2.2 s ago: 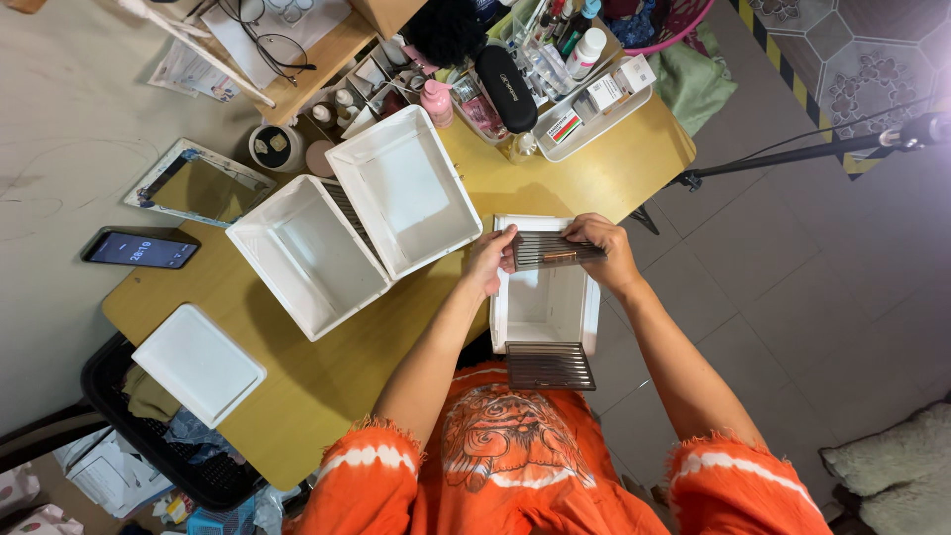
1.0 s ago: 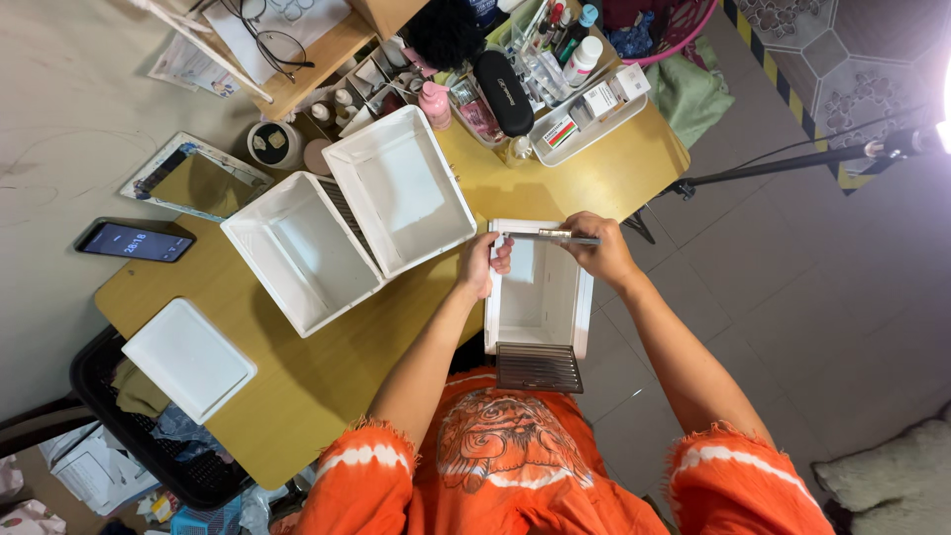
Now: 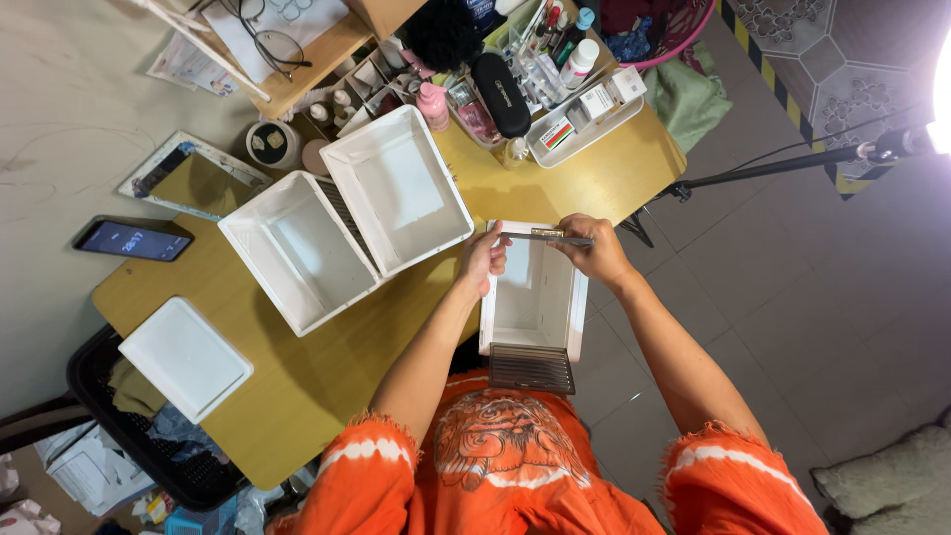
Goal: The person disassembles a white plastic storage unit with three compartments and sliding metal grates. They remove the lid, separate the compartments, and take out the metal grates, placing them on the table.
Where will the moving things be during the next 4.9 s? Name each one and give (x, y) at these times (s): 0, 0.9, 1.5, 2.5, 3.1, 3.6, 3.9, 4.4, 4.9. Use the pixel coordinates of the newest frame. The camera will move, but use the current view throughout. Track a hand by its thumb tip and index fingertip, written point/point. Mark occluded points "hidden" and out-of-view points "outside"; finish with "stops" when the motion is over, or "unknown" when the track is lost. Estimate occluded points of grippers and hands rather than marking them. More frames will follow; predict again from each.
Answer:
white plastic storage compartment: (532, 294) (536, 290) (540, 295) (543, 286) (544, 279) (549, 273) stops
dark ribbed grate panel: (545, 238) (536, 262) (537, 267) (535, 261) (570, 242) (621, 222) (644, 195) (625, 181) (605, 180)
left hand: (500, 223)/(505, 245) (507, 248)/(510, 250) (516, 258)/(516, 258) (518, 250)/(518, 253) (501, 250)/(505, 248) (577, 238)/(570, 215) (603, 198)/(602, 178) (590, 175)/(583, 175) (572, 181)/(568, 173)
right hand: (551, 245)/(562, 238) (574, 247)/(585, 236) (570, 247)/(584, 227) (602, 243)/(605, 245) (600, 258)/(596, 253) (649, 251)/(638, 239) (659, 236)/(655, 222) (632, 211)/(632, 202) (613, 208)/(622, 204)

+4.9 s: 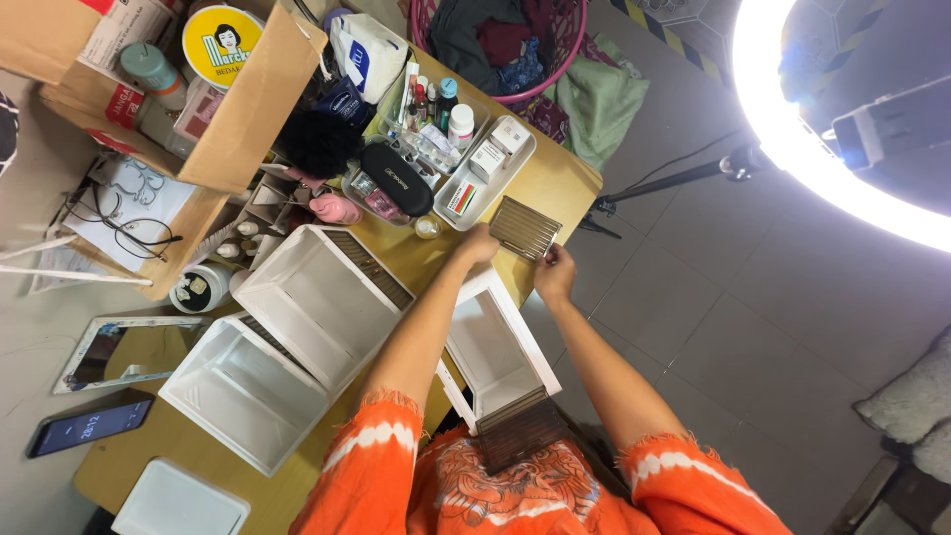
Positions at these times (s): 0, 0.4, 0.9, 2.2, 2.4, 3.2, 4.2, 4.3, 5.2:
white plastic storage compartment: (492, 348) (492, 348) (490, 344) (477, 330) (481, 326) (508, 337) (514, 346) (513, 345) (493, 380)
dark ribbed grate panel: (519, 429) (519, 429) (519, 429) (484, 382) (493, 376) (544, 349) (534, 355) (529, 361) (480, 393)
left hand: (492, 239)/(489, 228) (496, 240)/(489, 233) (462, 293)/(451, 266) (445, 373)/(446, 356) (453, 370)/(455, 362) (511, 358)/(518, 351) (551, 391)/(553, 378) (539, 410)/(555, 400) (439, 382)/(452, 381)
right hand: (540, 254)/(549, 247) (538, 254)/(547, 245) (565, 321)/(574, 301) (521, 393)/(539, 363) (529, 387)/(546, 359) (590, 385)/(588, 375) (554, 362)/(538, 335) (553, 363)/(532, 339) (512, 358)/(490, 367)

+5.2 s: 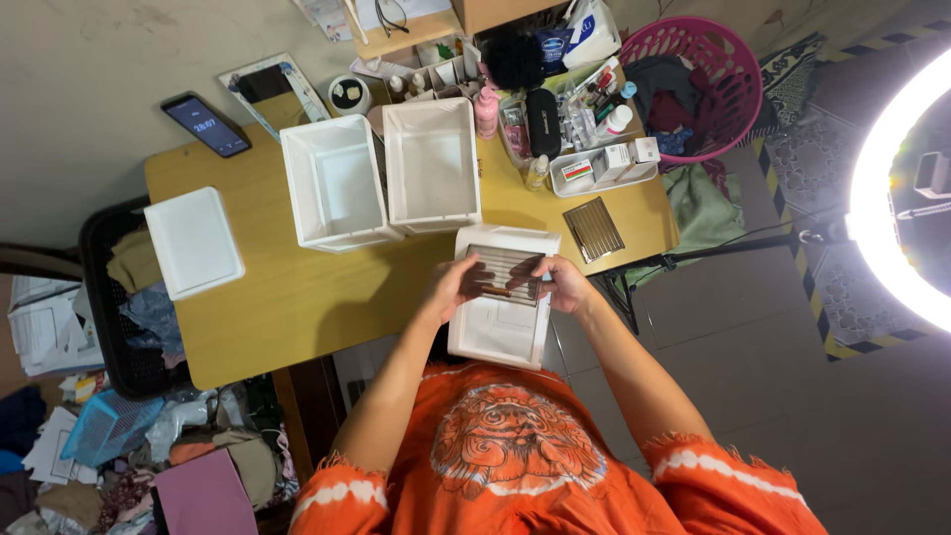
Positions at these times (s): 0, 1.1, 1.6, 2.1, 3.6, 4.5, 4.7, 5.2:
white plastic storage compartment: (502, 297) (487, 277) (487, 281) (489, 280) (542, 249) (522, 254) stops
dark ribbed grate panel: (504, 275) (487, 244) (487, 247) (489, 248) (456, 255) (491, 247) (500, 246) (508, 253)
left hand: (473, 256)/(479, 267) (473, 245)/(475, 250) (477, 252)/(477, 255) (478, 253)/(477, 253) (442, 257)/(439, 253) (478, 246)/(480, 248) (484, 245)/(488, 247) (494, 252)/(498, 257)
right hand: (539, 272)/(516, 273) (523, 228)/(516, 229) (523, 222)/(516, 232) (526, 222)/(517, 236) (595, 202)/(584, 215) (571, 200)/(554, 216) stops

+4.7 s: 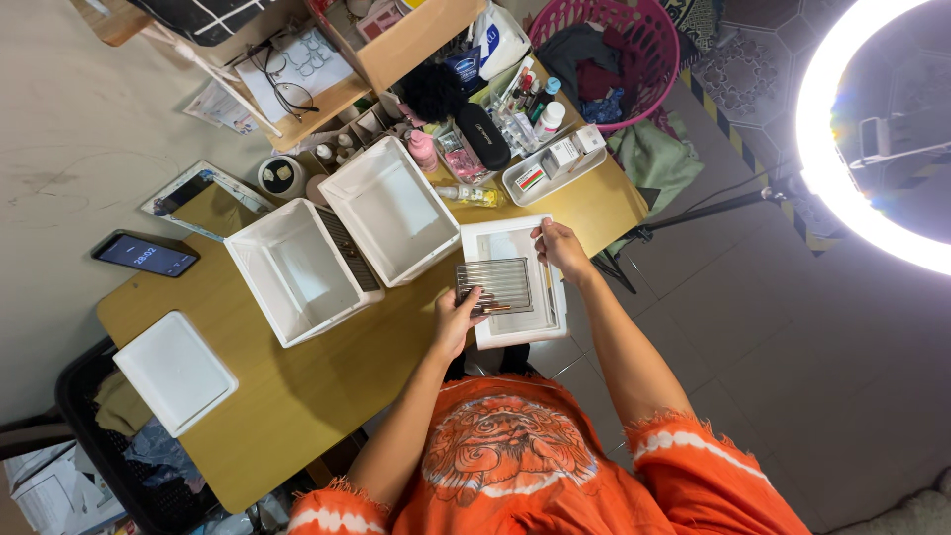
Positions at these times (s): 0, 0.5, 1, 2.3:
dark ribbed grate panel: (493, 285) (503, 290) (508, 285) (619, 233)
left hand: (478, 290)/(482, 290) (489, 293)/(494, 296) (492, 292)/(498, 292) (532, 266)/(533, 263)
right hand: (546, 218)/(536, 238) (545, 214)/(539, 237) (547, 215)/(533, 229) (643, 253)/(653, 241)

